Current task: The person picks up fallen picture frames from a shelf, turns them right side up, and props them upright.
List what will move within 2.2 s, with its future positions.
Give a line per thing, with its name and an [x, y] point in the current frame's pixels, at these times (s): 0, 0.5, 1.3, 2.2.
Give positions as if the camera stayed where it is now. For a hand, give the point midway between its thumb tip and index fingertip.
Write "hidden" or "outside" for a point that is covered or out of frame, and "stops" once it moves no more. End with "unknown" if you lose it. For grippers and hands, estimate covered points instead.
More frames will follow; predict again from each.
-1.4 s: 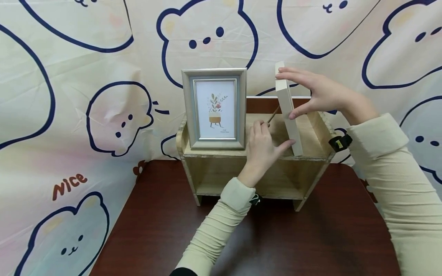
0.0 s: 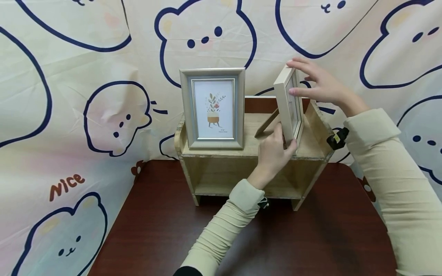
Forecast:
left hand: [285, 134] [283, 135] [267, 129] [257, 125]
right hand: [284, 77] [283, 74] [297, 75] [308, 79]

